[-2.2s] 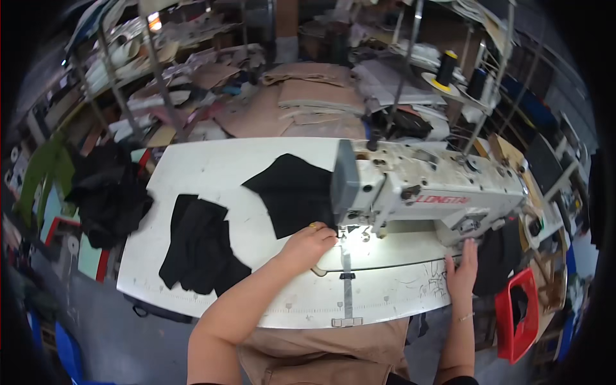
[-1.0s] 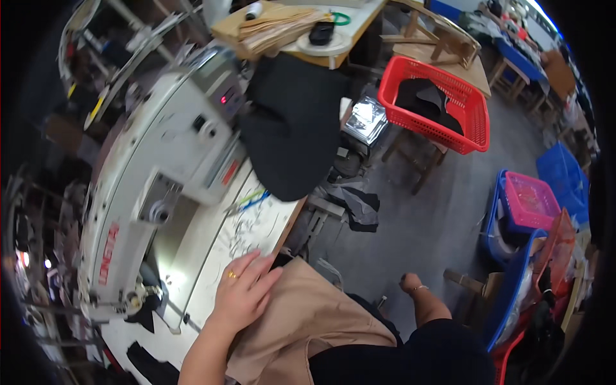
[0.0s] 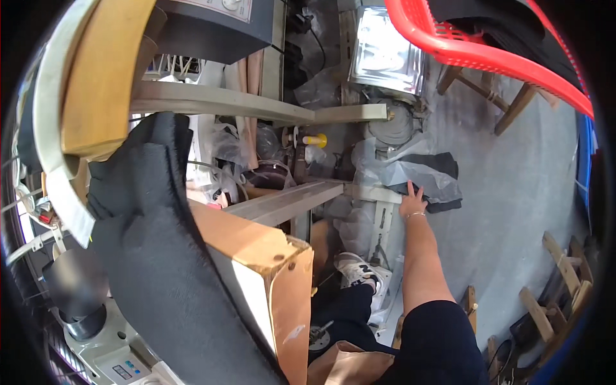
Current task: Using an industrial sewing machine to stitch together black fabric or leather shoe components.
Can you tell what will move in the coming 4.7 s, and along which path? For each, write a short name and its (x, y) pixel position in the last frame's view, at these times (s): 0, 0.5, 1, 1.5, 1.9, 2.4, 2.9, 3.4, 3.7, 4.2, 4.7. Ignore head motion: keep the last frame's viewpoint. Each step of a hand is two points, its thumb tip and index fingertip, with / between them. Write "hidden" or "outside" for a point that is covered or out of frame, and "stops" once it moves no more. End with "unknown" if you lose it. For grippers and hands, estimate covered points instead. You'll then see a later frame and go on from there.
large black fabric shoe panel: (426, 181) (415, 199) outside hidden (207, 302) outside hidden outside outside outside outside
left hand: outside outside outside outside/(171, 381) (232, 349)/(222, 318) outside outside outside outside outside outside
right hand: (402, 202)/(402, 198) (420, 240)/(425, 236) outside/(393, 384) unknown

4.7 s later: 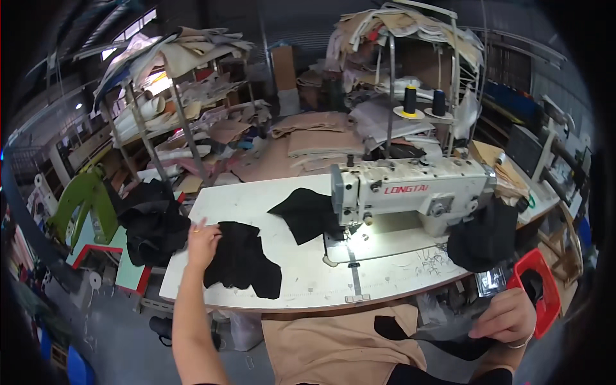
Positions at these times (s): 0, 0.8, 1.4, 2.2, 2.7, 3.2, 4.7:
large black fabric shoe panel: (443, 342) (405, 334) (340, 344) (358, 336) (399, 318) (374, 281) (374, 292)
narrow black fabric shoe panel: (217, 252) (313, 333) (320, 360) (325, 353) (305, 336) (331, 281) (324, 287)
left hand: (218, 238)/(217, 233) (315, 315)/(314, 306) (332, 363)/(333, 356) (329, 354)/(331, 348) (314, 303)/(319, 298) (338, 250)/(338, 245) (332, 258)/(326, 248)
right hand: (485, 327)/(476, 329) (430, 323)/(423, 321) (351, 346)/(345, 344) (404, 323)/(396, 321) (384, 284)/(378, 280) (357, 247)/(360, 243) (353, 247)/(369, 246)

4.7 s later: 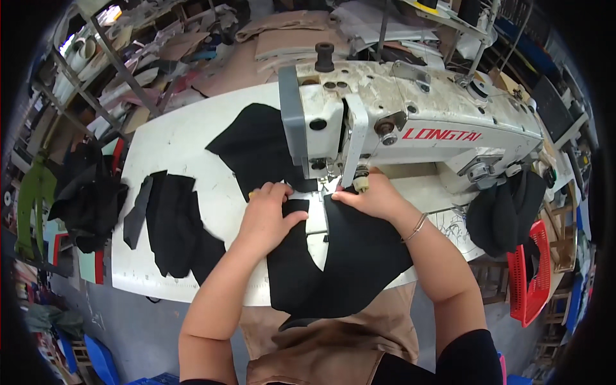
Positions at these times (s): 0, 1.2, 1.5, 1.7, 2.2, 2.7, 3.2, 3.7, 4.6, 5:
large black fabric shoe panel: (361, 260) (358, 257) (359, 252) (360, 249) (363, 247) (364, 242) (365, 241) (367, 232) stops
narrow black fabric shoe panel: (291, 260) (301, 259) (299, 254) (300, 253) (299, 252) (298, 251) (298, 250) (298, 247) (301, 245) (299, 239)
left hand: (301, 215)/(291, 200) (314, 200)/(309, 194) (312, 193)/(306, 190) (312, 191)/(306, 188) unknown
right hand: (333, 196)/(356, 191) (334, 195)/(359, 192) (334, 193)/(359, 188) (334, 191)/(358, 186) (333, 191)/(345, 180) (334, 188)/(342, 183) (335, 188)/(342, 179) (447, 201)/(453, 192) (457, 200)/(474, 188) (385, 274)/(395, 236)

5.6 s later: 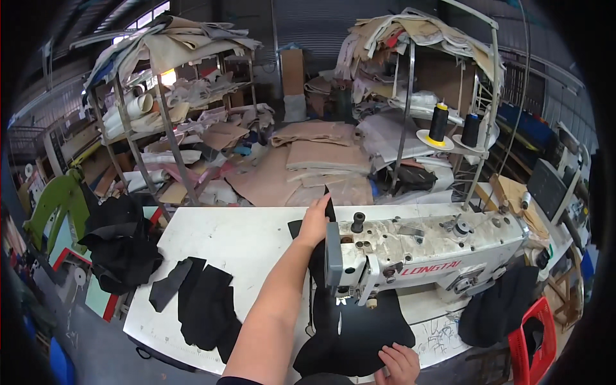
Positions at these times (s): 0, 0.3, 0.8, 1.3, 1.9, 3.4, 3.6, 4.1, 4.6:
stitched black fabric shoe upper: (314, 236) (310, 236) (299, 242) stops
large black fabric shoe panel: (372, 332) (372, 332) (372, 332) (384, 323) (389, 346) (380, 338) (373, 341) (380, 340) (378, 333)
narrow black fabric shoe panel: (321, 332) (321, 332) (321, 332) (322, 333) (320, 326) (323, 351) (323, 351) (326, 339) (325, 324)
left hand: (325, 218)/(327, 194) (305, 233)/(299, 208) outside/(294, 382) (337, 384)/(316, 364) (333, 354)/(331, 345) outside outside (326, 358)/(324, 342) (314, 349)/(325, 337)
right hand: (382, 367)/(383, 350) (380, 366)/(382, 351) (355, 366)/(361, 346) (386, 344)/(390, 335) (351, 350)/(350, 336) (402, 338)/(392, 327) (416, 337)/(413, 314) outside/(364, 377) (364, 381)/(360, 370)

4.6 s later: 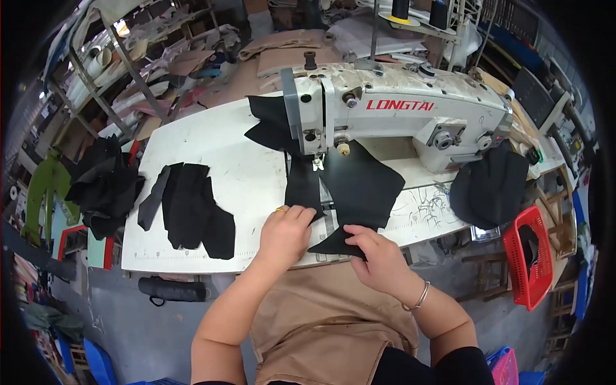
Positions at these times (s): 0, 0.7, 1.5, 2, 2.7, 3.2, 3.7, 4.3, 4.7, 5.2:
large black fabric shoe panel: (361, 193) (359, 198) (358, 192) (356, 184) (349, 184) (350, 199) (347, 186) stops
narrow black fabric shoe panel: (303, 189) (307, 192) (304, 181) (301, 170) (302, 174) (301, 174) (300, 173) stops
left hand: (301, 228)/(309, 211) (317, 239)/(326, 228) (311, 228)/(324, 218) (310, 208)/(319, 202) (306, 213)/(316, 203) (308, 222)/(316, 210) (309, 207)/(317, 197) stops
right hand: (357, 260)/(350, 244) (353, 275)/(337, 251) (350, 265)/(332, 239) (346, 244)/(327, 222) (339, 243)/(331, 225) (375, 153)/(372, 138) (356, 244)/(335, 226) (342, 246)/(328, 230) (343, 247)/(325, 227) (346, 242)/(324, 221)

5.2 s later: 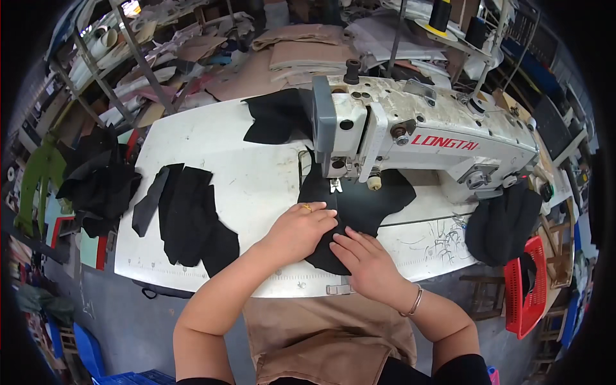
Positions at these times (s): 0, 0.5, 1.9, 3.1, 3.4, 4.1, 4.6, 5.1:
left hand: (321, 229)/(331, 223) (327, 223)/(338, 215) (311, 218)/(325, 211) (317, 226)/(330, 218) (319, 225)/(331, 218) (330, 235)/(332, 219) (323, 231)/(334, 217) (327, 225)/(332, 215)
right hand: (355, 269)/(335, 247) (360, 265)/(341, 244) (369, 256)/(354, 239) (362, 259)/(347, 241) (362, 259)/(349, 240) (387, 157)/(390, 145) (370, 267)/(357, 250) (370, 261)/(353, 246)

